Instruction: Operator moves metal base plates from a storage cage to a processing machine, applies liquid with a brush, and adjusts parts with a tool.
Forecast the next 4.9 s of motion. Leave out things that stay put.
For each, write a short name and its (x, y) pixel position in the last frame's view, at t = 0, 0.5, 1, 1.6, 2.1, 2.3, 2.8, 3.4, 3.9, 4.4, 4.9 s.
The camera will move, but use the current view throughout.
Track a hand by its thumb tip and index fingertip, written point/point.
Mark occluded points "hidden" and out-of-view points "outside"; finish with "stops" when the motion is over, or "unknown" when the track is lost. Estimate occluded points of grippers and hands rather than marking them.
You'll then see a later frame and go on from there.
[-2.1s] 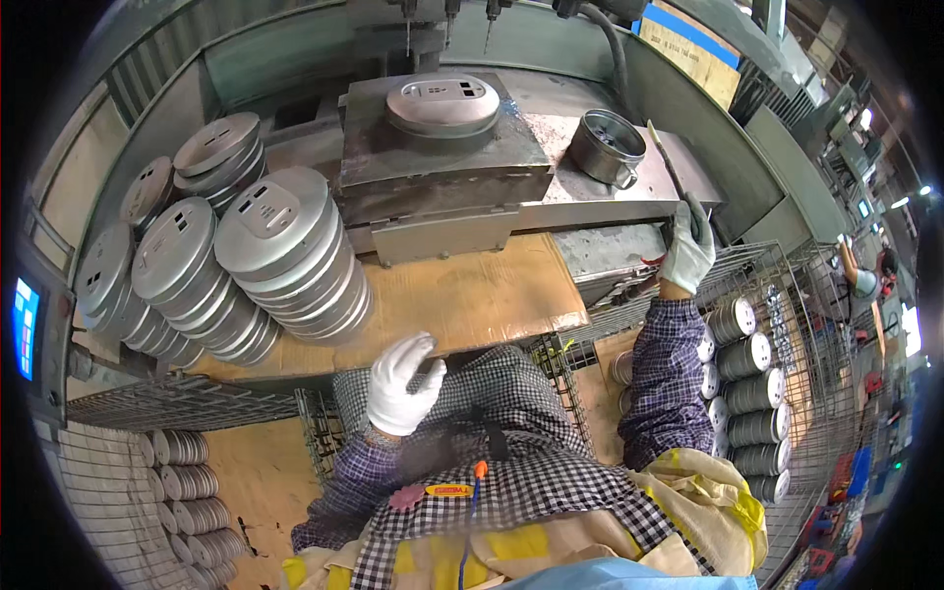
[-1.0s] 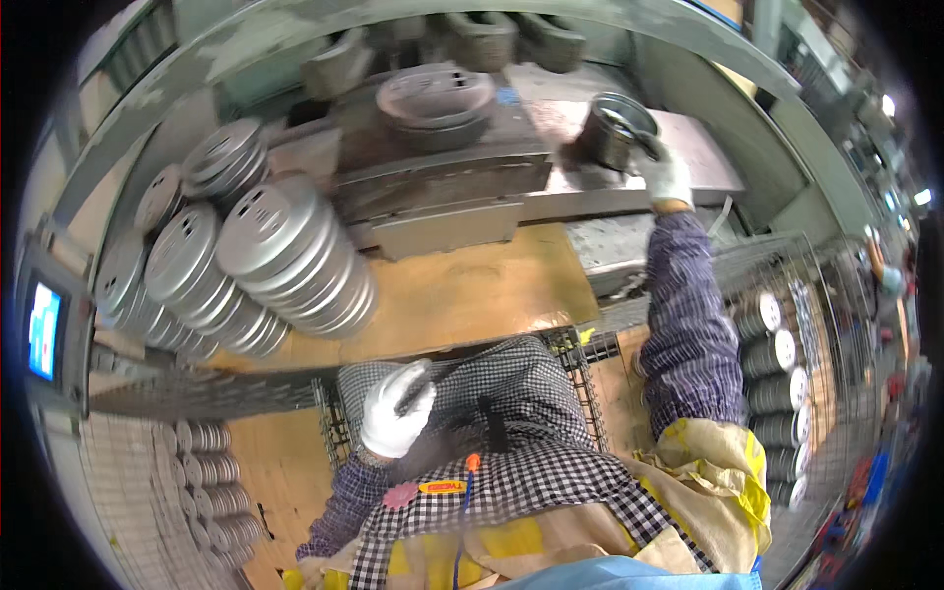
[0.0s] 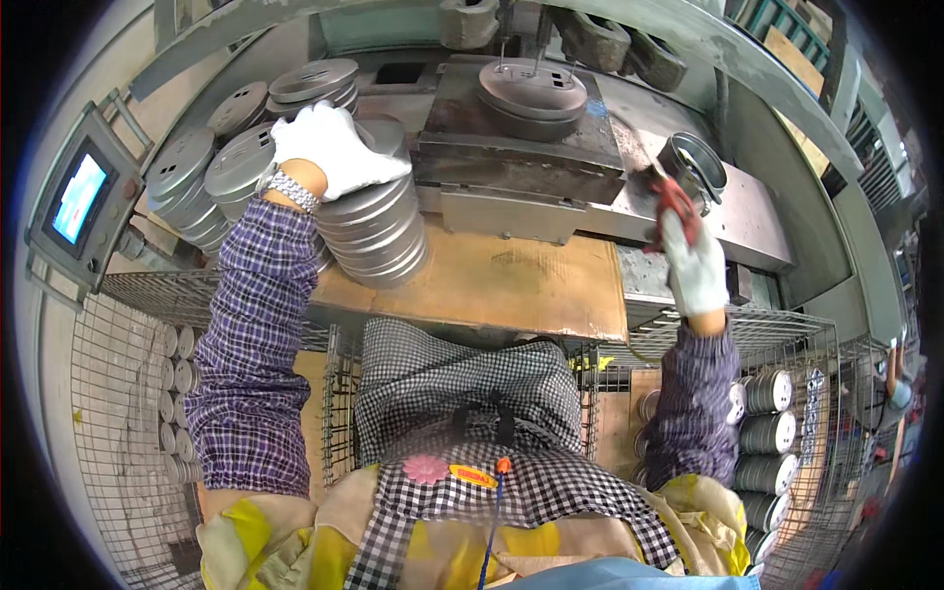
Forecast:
dark-handled brush: (701, 176) (701, 176) (701, 176) (701, 176) (701, 176) (701, 176) (701, 176) (701, 176) (701, 170) (579, 49) (684, 205)
red air blow gun: (674, 202) (611, 98) (710, 179) (734, 300) (734, 300) (734, 300) (734, 300) (734, 300) (734, 300) (734, 300) hidden
round metal base plate: (533, 88) (533, 88) (533, 88) (533, 88) (547, 89) (607, 188) (562, 289) (533, 288) stops
round metal base plate: (358, 152) (477, 287) (474, 293) (478, 296) (479, 297) (490, 241) (545, 82) (541, 90) stops
left hand: (408, 171)/(338, 146) (469, 337)/(481, 257) (505, 342)/(483, 281) (497, 345)/(492, 290) (502, 343)/(490, 294) (500, 304)/(500, 238) (572, 113)/(552, 73) (544, 119)/(550, 81) (542, 229)/(554, 203) (507, 345)/(510, 323) (355, 230)/(335, 182)
right hand: (666, 219)/(666, 188) (596, 104)/(624, 138) (696, 195)/(695, 171) (623, 174)/(633, 144) (567, 143)/(581, 111) (615, 260)/(637, 220) (566, 347)/(586, 308) (545, 340)/(553, 307) (696, 189)/(704, 171) (620, 67)/(618, 61) (720, 238)/(720, 226)

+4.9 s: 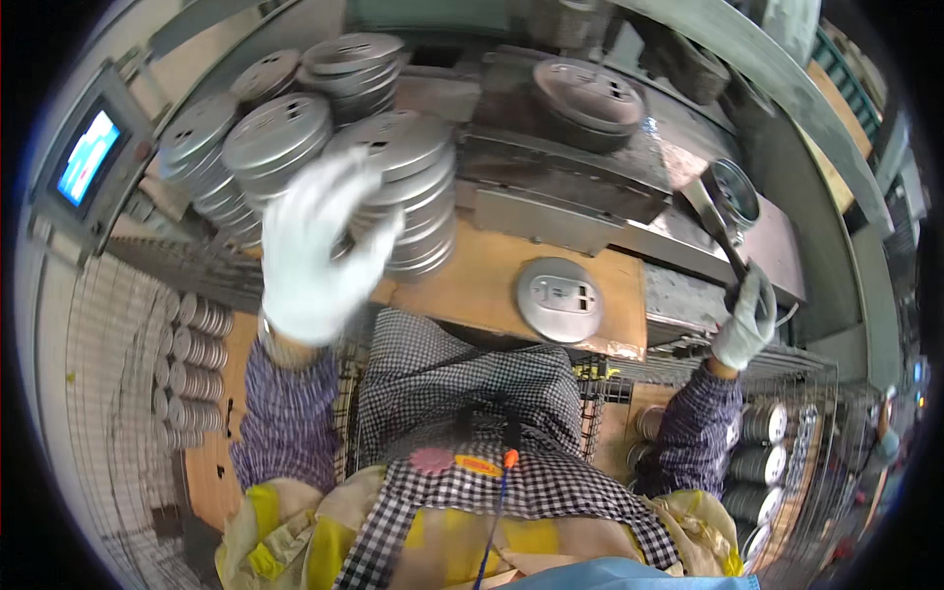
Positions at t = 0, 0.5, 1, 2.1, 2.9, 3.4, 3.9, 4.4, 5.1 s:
dark-handled brush: (723, 239) (728, 258) (765, 237) (738, 209) stops
red air blow gun: hidden hidden hidden (757, 317) (723, 185) (741, 278) (745, 337) stops
round metal base plate: (588, 94) (588, 94) (588, 94) (588, 94) (588, 94) (588, 94) (588, 94) (717, 281) (683, 276)
round metal base plate: (392, 146) (392, 146) (412, 145) (505, 281) (512, 286) (525, 285) (502, 201) (603, 92) (604, 95)
left hand: (388, 226)/(373, 171) (392, 192)/(355, 123) (367, 188)/(372, 146) (543, 295)/(518, 284) (508, 340)/(523, 279) (515, 344)/(526, 272) (504, 278)/(474, 165) (626, 136)/(602, 81) (624, 131)/(607, 79)
right hand: (751, 276)/(752, 263) (753, 300)/(752, 289) (766, 259)/(772, 251) (743, 301)/(759, 290) (706, 197)/(707, 165) (741, 286)/(764, 277) (601, 131)/(619, 99) (696, 340)/(727, 316) (661, 346)/(698, 311)

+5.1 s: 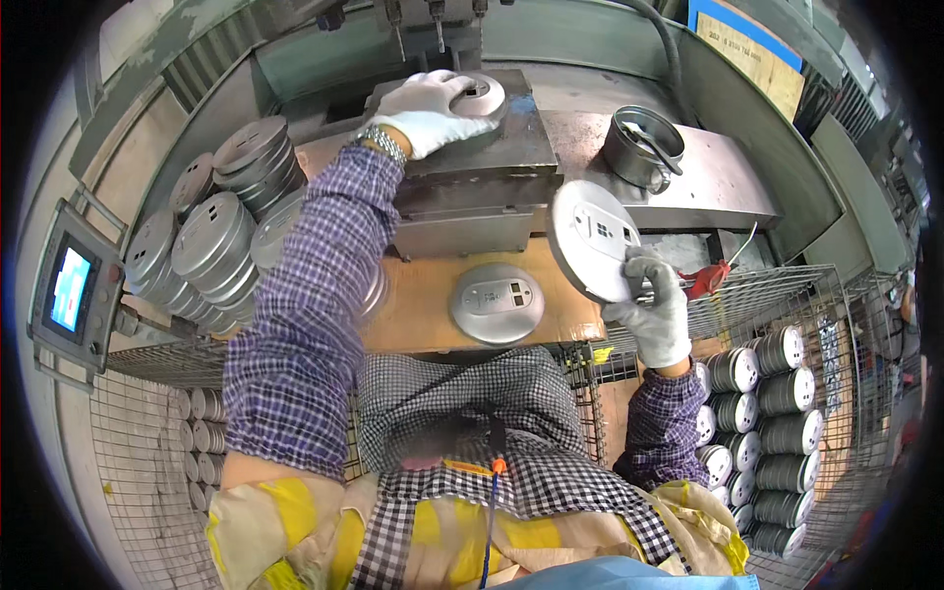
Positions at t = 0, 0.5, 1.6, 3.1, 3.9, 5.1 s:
round metal base plate: (497, 302) (497, 302) (499, 300) hidden (445, 287) (455, 281)
round metal base plate: (596, 240) (619, 276) (594, 286) (531, 281) stops
left hand: (492, 123)/(465, 79) (491, 243)/(484, 209) (521, 347)/(504, 296) unknown
right hand: (599, 318)/(627, 271) (616, 345)/(646, 305) (598, 342)/(624, 306) (533, 330)/(550, 297) stops

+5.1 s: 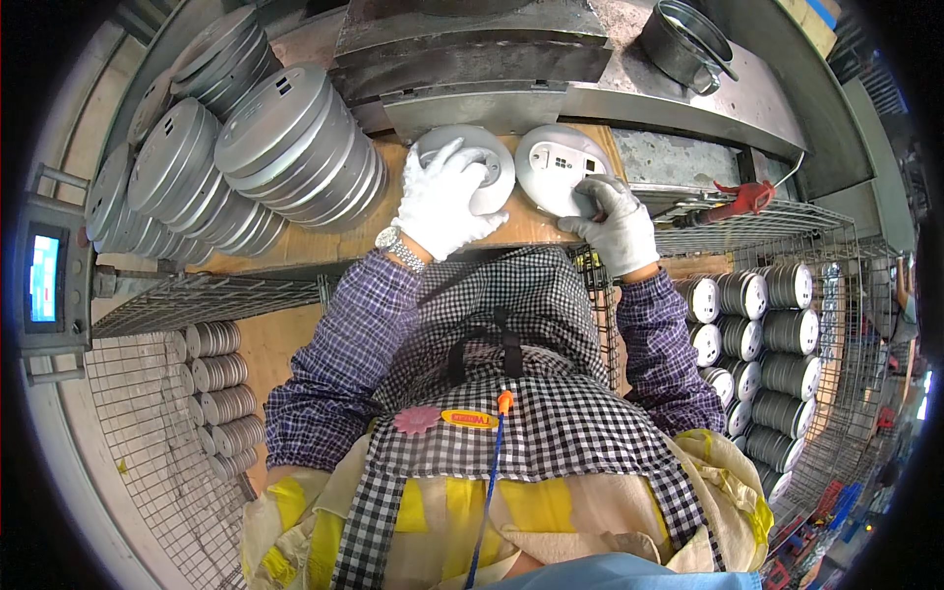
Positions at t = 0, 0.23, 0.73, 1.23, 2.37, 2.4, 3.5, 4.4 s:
red air blow gun: (748, 198) (748, 198) (748, 198) (748, 198) (748, 198) (748, 198) outside (772, 200)
round metal base plate: (271, 118) (271, 118) (271, 118) (271, 118) (237, 131) (218, 149) (308, 262) (366, 247)
left hand: (496, 218)/(481, 173) (497, 218)/(480, 171) (498, 218)/(478, 171) (494, 223)/(476, 169) (282, 176)/(224, 129) (271, 199)/(196, 155) (238, 380)/(264, 269) (280, 342)/(316, 246)
right hand: (564, 226)/(583, 190) (565, 225)/(584, 190) (570, 229)/(583, 189) (574, 230)/(592, 178) (760, 133)/(806, 132) (773, 135)/(819, 140) outside (757, 179)/(778, 183)

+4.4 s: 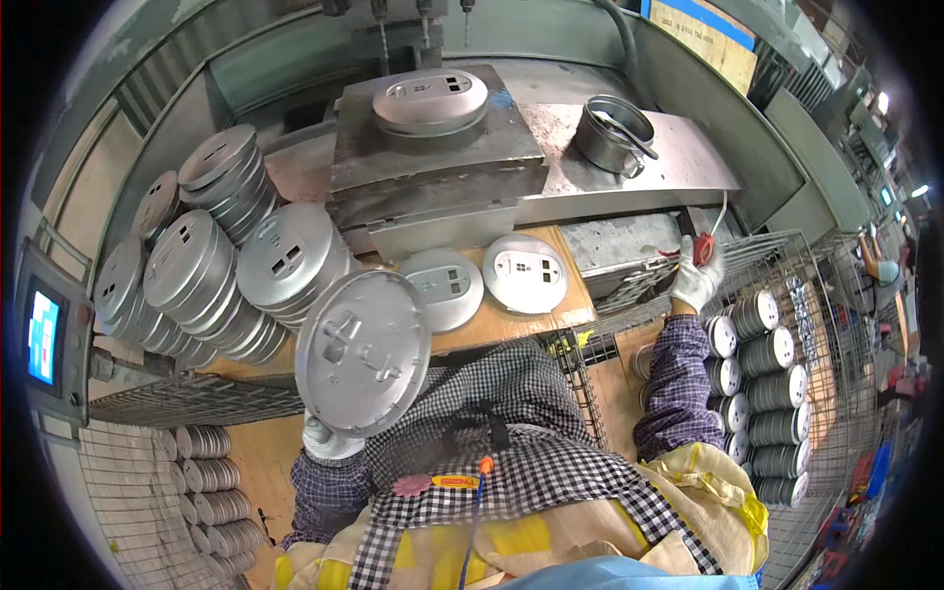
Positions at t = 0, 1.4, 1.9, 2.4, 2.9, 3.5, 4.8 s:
dark-handled brush: (630, 137) (630, 137) (630, 137) (478, 63) (611, 116) (671, 222) (656, 184)
red air blow gun: (704, 249) (684, 251) stops
round metal base plate: (429, 99) (429, 284) stops
round metal base plate: (363, 353) (306, 377) (309, 380) (355, 352) (327, 296) (431, 93) (426, 103)
left hand: (301, 429)/(323, 352) (282, 456)/(275, 373) (289, 471)/(287, 385) (327, 438)/(317, 350) (353, 408)/(294, 284) (467, 122)/(440, 84) (336, 298)/(333, 262)
right hand: (690, 235)/(711, 231) (454, 333)/(450, 291) (633, 172)/(684, 149) (533, 80)/(531, 76) (649, 142)/(648, 131) (704, 250)/(701, 237) (687, 224)/(687, 211)

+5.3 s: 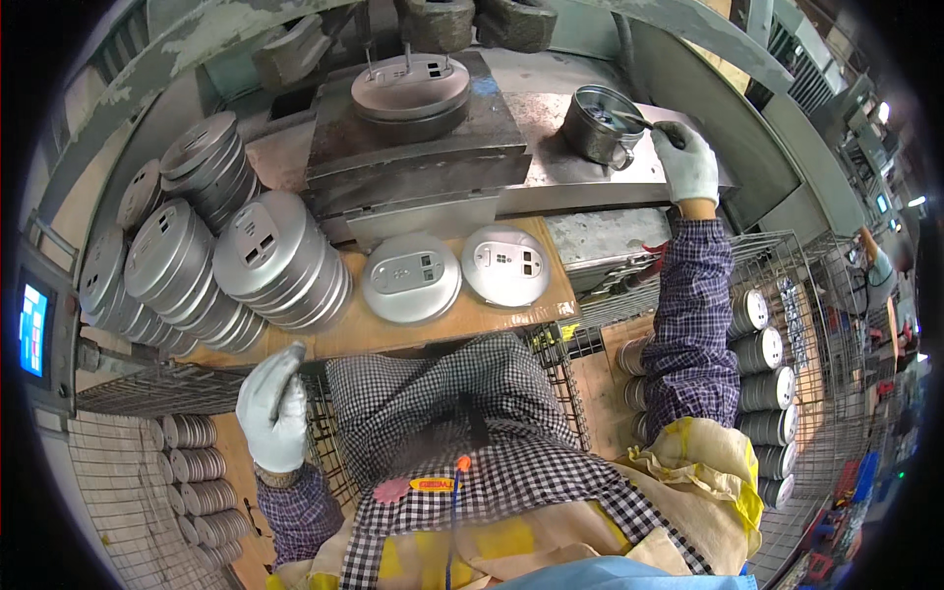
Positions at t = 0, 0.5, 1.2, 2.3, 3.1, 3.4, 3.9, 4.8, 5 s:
dark-handled brush: (643, 122) (615, 118) (618, 130) stops
red air blow gun: hidden hidden (677, 253) (601, 140) (683, 254) stops
round metal base plate: (410, 86) (410, 86) (410, 86) (410, 86) (412, 88) (410, 88) (579, 241) (545, 273) (563, 277)
round metal base plate: (261, 242) (261, 242) (261, 242) (280, 237) (270, 239) (281, 216) (394, 103) (423, 87) (421, 86)
left hand: (303, 383)/(296, 357) (310, 377)/(295, 352) (252, 304)/(251, 257) (298, 285)/(280, 222) (297, 274)/(274, 230) (305, 259)/(268, 209) (420, 140)/(395, 101) (428, 113)/(424, 75) (426, 117)/(425, 69)
right hand: (655, 133)/(659, 126) (628, 133)/(635, 121) (659, 242)/(686, 234) (596, 148)/(596, 115) (439, 115)/(445, 83) (428, 113)/(439, 72) (589, 301)/(614, 268) (556, 348)/(583, 298) (566, 350)/(601, 303)

